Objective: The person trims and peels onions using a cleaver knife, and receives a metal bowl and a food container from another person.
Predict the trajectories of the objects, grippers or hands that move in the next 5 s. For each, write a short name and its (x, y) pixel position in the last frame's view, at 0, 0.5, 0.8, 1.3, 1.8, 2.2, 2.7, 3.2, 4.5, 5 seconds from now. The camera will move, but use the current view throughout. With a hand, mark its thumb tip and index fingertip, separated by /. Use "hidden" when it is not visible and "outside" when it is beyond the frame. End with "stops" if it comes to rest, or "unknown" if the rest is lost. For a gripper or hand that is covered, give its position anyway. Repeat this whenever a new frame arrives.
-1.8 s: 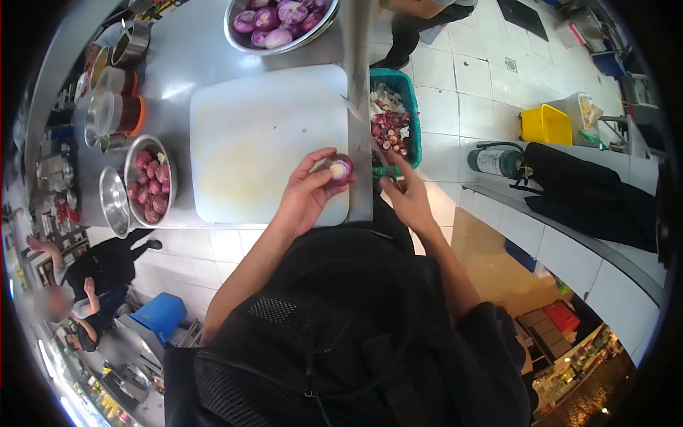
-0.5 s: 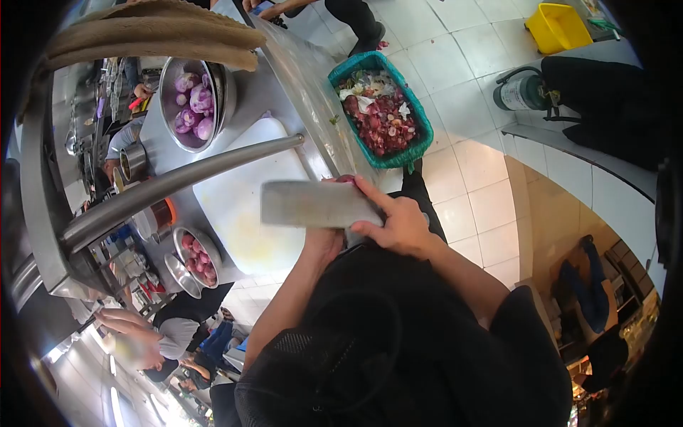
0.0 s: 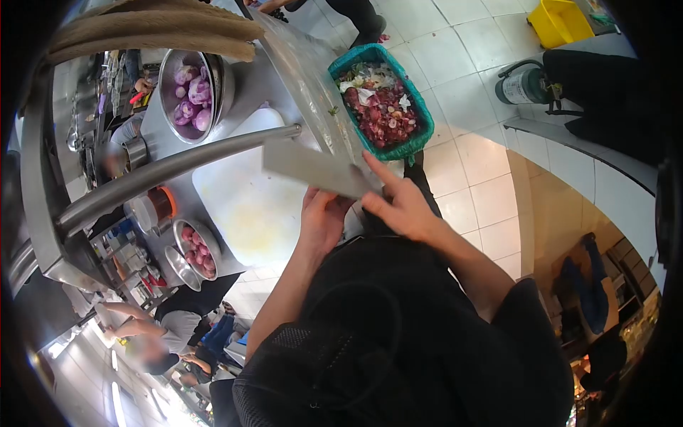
red onion: (342, 172) (341, 174) (342, 187) (342, 172) (342, 185) (346, 172) (346, 182) (344, 171) (341, 185) (345, 193)
steel cleaver knife: (318, 171) (308, 203) (362, 123) (311, 186) (360, 123) (312, 200) (355, 125) (310, 197) (358, 125) (315, 166)
right hand: (364, 197)/(371, 152) (349, 225)/(363, 159) (392, 145)/(373, 159) (353, 215)/(365, 158) (388, 150)/(371, 157) (353, 220)/(370, 156) (380, 168)/(368, 154) (350, 220)/(365, 157) (391, 147)/(379, 171) (364, 197)/(373, 151)

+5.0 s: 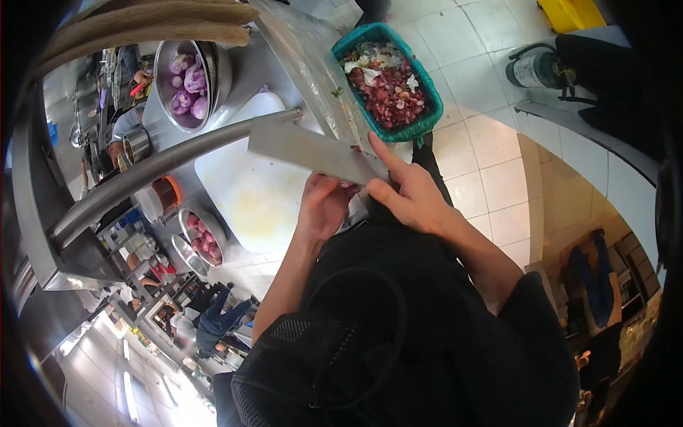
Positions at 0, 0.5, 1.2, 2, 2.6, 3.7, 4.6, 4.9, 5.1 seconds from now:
red onion: (348, 179) (348, 163) (353, 175) (346, 160) (338, 177) (344, 162) (350, 163) (353, 176) (353, 186)
steel cleaver knife: (315, 153) (308, 196) (371, 105) (311, 184) (353, 118) (303, 195) (306, 189) (365, 103) (321, 158)
left hand: (332, 168)/(344, 145) (334, 171)/(339, 150) (347, 174)/(353, 156) (339, 174)/(339, 149) (330, 178)/(337, 152) (322, 169)/(340, 154) (326, 171)/(342, 157) (343, 168)/(356, 157) (340, 165)/(351, 152)
right hand: (368, 185)/(378, 135) (356, 220)/(370, 140) (408, 135)/(396, 163) (362, 208)/(370, 150) (394, 136)/(399, 169) (354, 221)/(364, 145) (355, 217)/(368, 146) (393, 149)/(382, 146) (379, 184)/(383, 138)

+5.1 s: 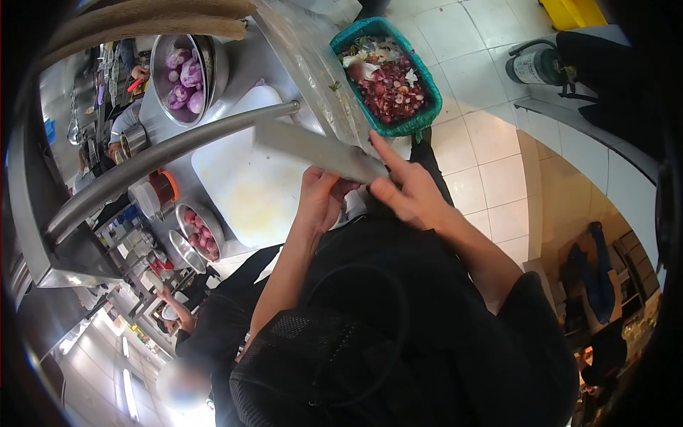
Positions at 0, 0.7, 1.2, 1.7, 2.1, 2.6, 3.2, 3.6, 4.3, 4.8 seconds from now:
red onion: (350, 179) (352, 166) (350, 153) hidden hidden hidden (345, 153) (338, 165) stops
steel cleaver knife: (317, 151) (355, 99) (309, 170) (308, 161) (306, 157) (309, 148) (301, 173) (364, 86) (302, 156) (319, 119)
left hand: (337, 158)/(348, 145) (353, 168)/(348, 146) (349, 168)/(345, 146) (348, 168)/(340, 141) (346, 168)/(340, 143) (347, 164)/(340, 141) (339, 161)/(332, 140) (343, 170)/(335, 143) (347, 169)/(334, 139) (339, 168)/(331, 139)
right hand: (376, 177)/(381, 131) (394, 136)/(382, 132) (360, 199)/(374, 146) (364, 192)/(377, 137) (357, 192)/(364, 147) (367, 169)/(377, 127) (351, 202)/(365, 140) (404, 115)/(380, 143) (349, 182)/(366, 134) (364, 161)/(366, 128)

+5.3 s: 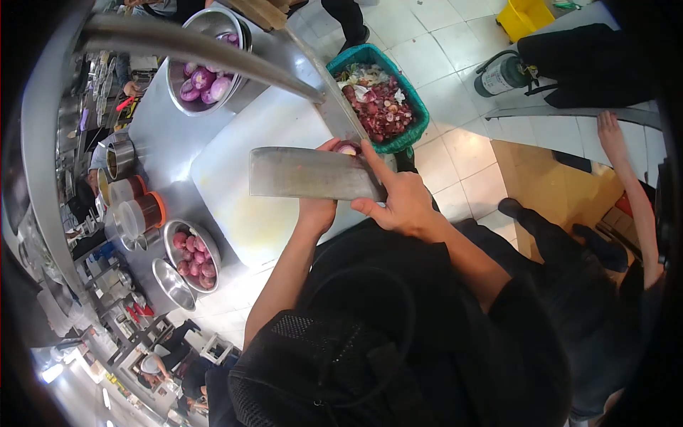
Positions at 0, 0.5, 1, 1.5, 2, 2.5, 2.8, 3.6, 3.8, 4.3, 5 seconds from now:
red onion: (347, 152) (327, 186) (302, 209) (295, 207) (298, 196) (319, 187) (337, 155) (375, 105) (380, 105) (381, 132) (374, 122)
steel cleaver knife: (312, 174) (309, 147) (297, 150) (290, 158) (301, 154) (350, 88) (355, 75) (342, 116) (347, 110) (384, 70) (380, 68)
left hand: (342, 159)/(335, 139) (325, 192)/(325, 167) (286, 214)/(304, 179) (278, 213)/(297, 177) (285, 201)/(295, 171) (306, 190)/(316, 163) (328, 155)/(329, 135) (354, 111)/(358, 102) (373, 116)/(363, 102) (376, 133)/(369, 115) (378, 122)/(367, 104)
right hand: (352, 203)/(369, 141) (344, 197)/(342, 170) (335, 192)/(337, 164) (331, 195)/(332, 161) (335, 196)/(341, 164) (374, 131)/(387, 105) (382, 106)/(385, 90) (397, 142)/(395, 89) (406, 137)/(397, 92) (432, 94)/(421, 124) (422, 91)/(399, 100)

